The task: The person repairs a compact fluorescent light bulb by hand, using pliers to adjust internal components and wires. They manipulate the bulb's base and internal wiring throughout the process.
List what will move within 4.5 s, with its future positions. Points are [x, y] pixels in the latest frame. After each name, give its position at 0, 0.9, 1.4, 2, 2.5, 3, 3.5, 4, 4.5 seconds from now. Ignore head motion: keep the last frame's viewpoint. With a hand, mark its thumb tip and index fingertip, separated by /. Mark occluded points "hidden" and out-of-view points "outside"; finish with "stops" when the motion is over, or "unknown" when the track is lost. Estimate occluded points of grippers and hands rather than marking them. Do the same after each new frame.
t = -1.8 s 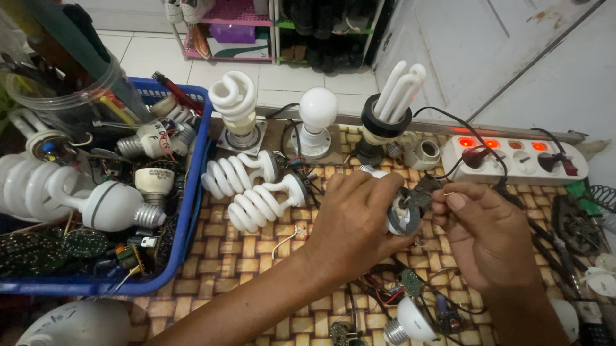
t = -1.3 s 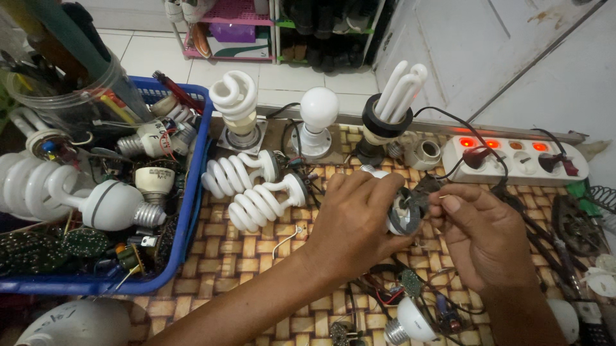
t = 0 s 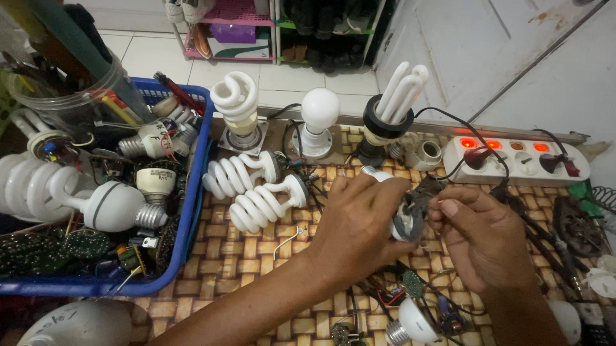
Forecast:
spiral fluorescent bulb with open gray base: [401, 217] [381, 219] [378, 222] [365, 215] stops
left hand: [410, 235]/[403, 190] [413, 197]/[415, 194] [380, 167]/[406, 184] [389, 164]/[398, 183] [390, 181]/[388, 180] [398, 180]/[391, 187] stops
right hand: [445, 208]/[444, 196] [423, 186]/[422, 180] [410, 177]/[410, 171] [394, 166]/[395, 161] [402, 167]/[399, 163] [410, 171]/[406, 166] stops

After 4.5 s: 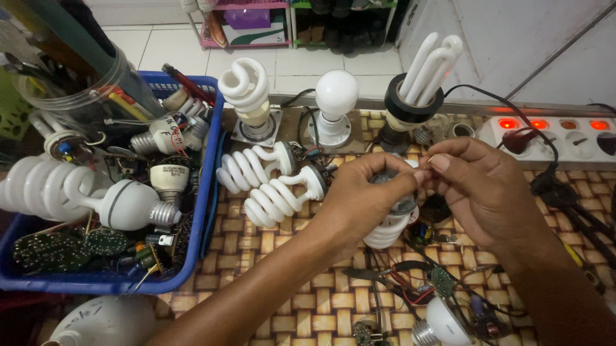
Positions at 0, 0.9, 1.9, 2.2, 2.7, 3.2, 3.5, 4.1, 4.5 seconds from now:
left hand: [423, 174]/[418, 181] [420, 170]/[414, 181] [422, 174]/[415, 182] [421, 174]/[416, 181] [421, 173]/[417, 181] [422, 174]/[416, 182] [422, 172]/[416, 183] [415, 155]/[417, 178] [362, 136]/[398, 177]
right hand: [437, 162]/[433, 155] [433, 166]/[429, 161] [435, 164]/[433, 159] [433, 166]/[430, 161] [438, 162]/[435, 160] [436, 164]/[431, 160] [433, 168]/[429, 163] [430, 175]/[425, 172] [411, 192]/[409, 186]

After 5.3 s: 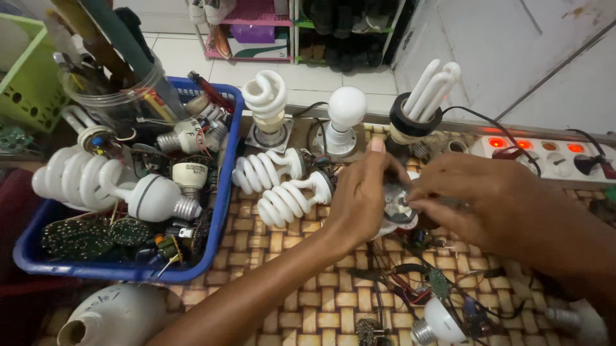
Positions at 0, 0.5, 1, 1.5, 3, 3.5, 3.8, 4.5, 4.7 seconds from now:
spiral fluorescent bulb with open gray base: [396, 209] [391, 212] [380, 203] [376, 222] [409, 218] [404, 191] [403, 191] [400, 186] [398, 184]
knife with wooden handle: hidden hidden hidden hidden [532, 272] [532, 272] [493, 211] [498, 206] [501, 198]
left hand: [377, 144]/[407, 188] [378, 138]/[411, 195] [366, 129]/[398, 181] [375, 129]/[404, 184] [431, 232]/[440, 211] [435, 194]/[429, 175] [432, 194]/[428, 170] [428, 186]/[424, 163] [430, 183]/[419, 156]
right hand: [421, 216]/[408, 203] [442, 237]/[398, 207] [418, 229]/[395, 210] [406, 223]/[399, 214] [458, 165]/[439, 168] [473, 231]/[458, 213] [488, 232]/[480, 225] [482, 231]/[483, 215] [472, 225]/[463, 209]

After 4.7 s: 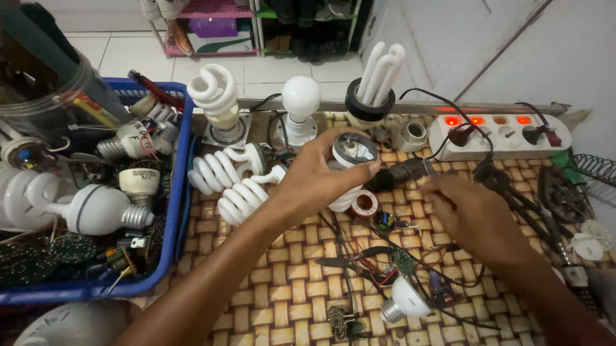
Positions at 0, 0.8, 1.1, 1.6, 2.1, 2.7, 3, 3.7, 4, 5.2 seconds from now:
spiral fluorescent bulb with open gray base: [350, 170] [352, 171] [350, 171] [349, 170] [348, 168] [347, 167] [347, 166] [346, 167] [348, 166] [340, 156]
red and white solder spool: [364, 204] [364, 204] [364, 204] [364, 204] [364, 204] [382, 184] [378, 191] [389, 194] [389, 194] [370, 222]
black lamp socket adapter: [398, 174] [398, 174] [398, 174] [391, 159] [394, 163] stops
small round circuit board with yellow and blue parts: [385, 222] [385, 222] [385, 222] [385, 222] [385, 222] [385, 222] [385, 222] [421, 207] [440, 199] hidden
knife with wooden handle: [432, 174] [473, 243] stops
left hand: [378, 165]/[370, 140] [378, 170]/[374, 141] [376, 168]/[370, 146] [373, 169]/[366, 135] [374, 165]/[370, 142] [373, 163]/[366, 142] [373, 162]/[367, 142] [373, 166]/[366, 138] [375, 166]/[371, 141] [365, 147]/[354, 115]
right hand: [430, 202]/[421, 188] [416, 239]/[409, 233] [426, 207]/[411, 195] [394, 169]/[398, 155] [425, 196]/[418, 188] [392, 201]/[389, 168] [384, 235]/[387, 211] [395, 223]/[399, 218] [425, 206]/[420, 184] [357, 227]/[358, 221]

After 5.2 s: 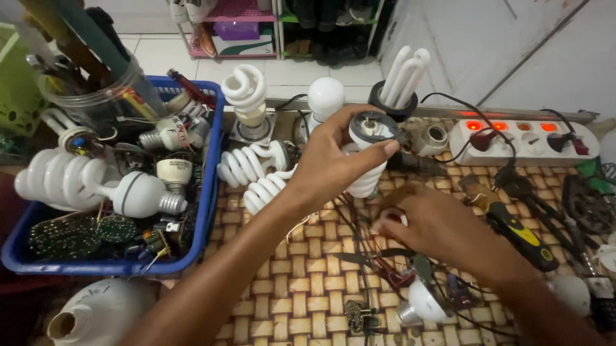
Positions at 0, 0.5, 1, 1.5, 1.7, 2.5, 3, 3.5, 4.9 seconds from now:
spiral fluorescent bulb with open gray base: [369, 154] [367, 152] [370, 151] [371, 156] [371, 156] [378, 163] [379, 168] [380, 170] [360, 151]
circuit board with purple capacitor: [459, 291] [459, 291] [459, 291] [459, 291] [459, 291] [459, 291] [459, 291] [462, 295] [480, 139]
black lamp socket adapter: [418, 164] [406, 166] [375, 206] [382, 211] stops
left hand: [395, 145]/[384, 115] [392, 140]/[385, 114] [397, 142]/[387, 114] [397, 141]/[392, 122] [396, 141]/[393, 121] [412, 156]/[401, 121] [409, 158]/[405, 138] [411, 164]/[405, 140] [382, 137]/[376, 114]
right hand: [379, 225]/[379, 220] [405, 181]/[411, 130] [375, 222]/[377, 185] [502, 191]/[489, 174] [467, 194]/[459, 188] [421, 185]/[426, 176] [456, 215]/[433, 204] [467, 323]/[455, 293] [489, 166]/[481, 126]

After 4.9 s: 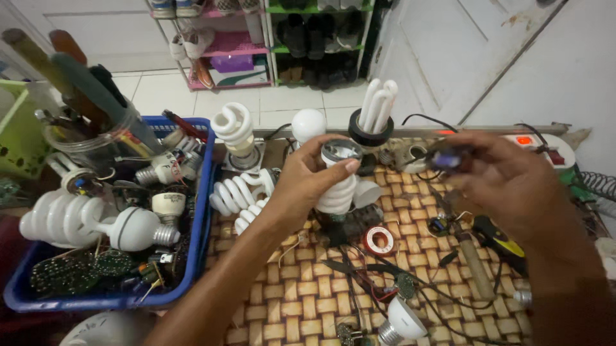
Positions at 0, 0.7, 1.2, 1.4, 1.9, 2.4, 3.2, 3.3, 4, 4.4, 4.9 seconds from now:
spiral fluorescent bulb with open gray base: [338, 177] [351, 189] [369, 200] [372, 200] [364, 186] [360, 181] [365, 182] [367, 201] [354, 238] [376, 224] [379, 207]
circuit board with purple capacitor: [449, 160] [427, 185] [456, 186] [446, 194] [439, 217] [406, 218] [448, 196] [466, 201] [407, 202] [437, 196] [427, 206]
left hand: [355, 163]/[351, 141] [374, 189]/[372, 161] [388, 232]/[397, 186] [391, 230]/[397, 183] [380, 214]/[381, 162] [385, 204]/[370, 150] [381, 211]/[381, 156] [385, 221]/[394, 168] [360, 232]/[382, 231] [398, 236]/[407, 210] [407, 234]/[409, 183]
right hand: [458, 184]/[447, 148] [442, 192]/[418, 171] [455, 199]/[439, 162] [444, 211]/[427, 171] [439, 225]/[415, 175] [401, 225]/[383, 179] [446, 210]/[434, 145] [464, 206]/[444, 169] [407, 226]/[372, 194] [439, 203]/[439, 159] [416, 221]/[412, 191]

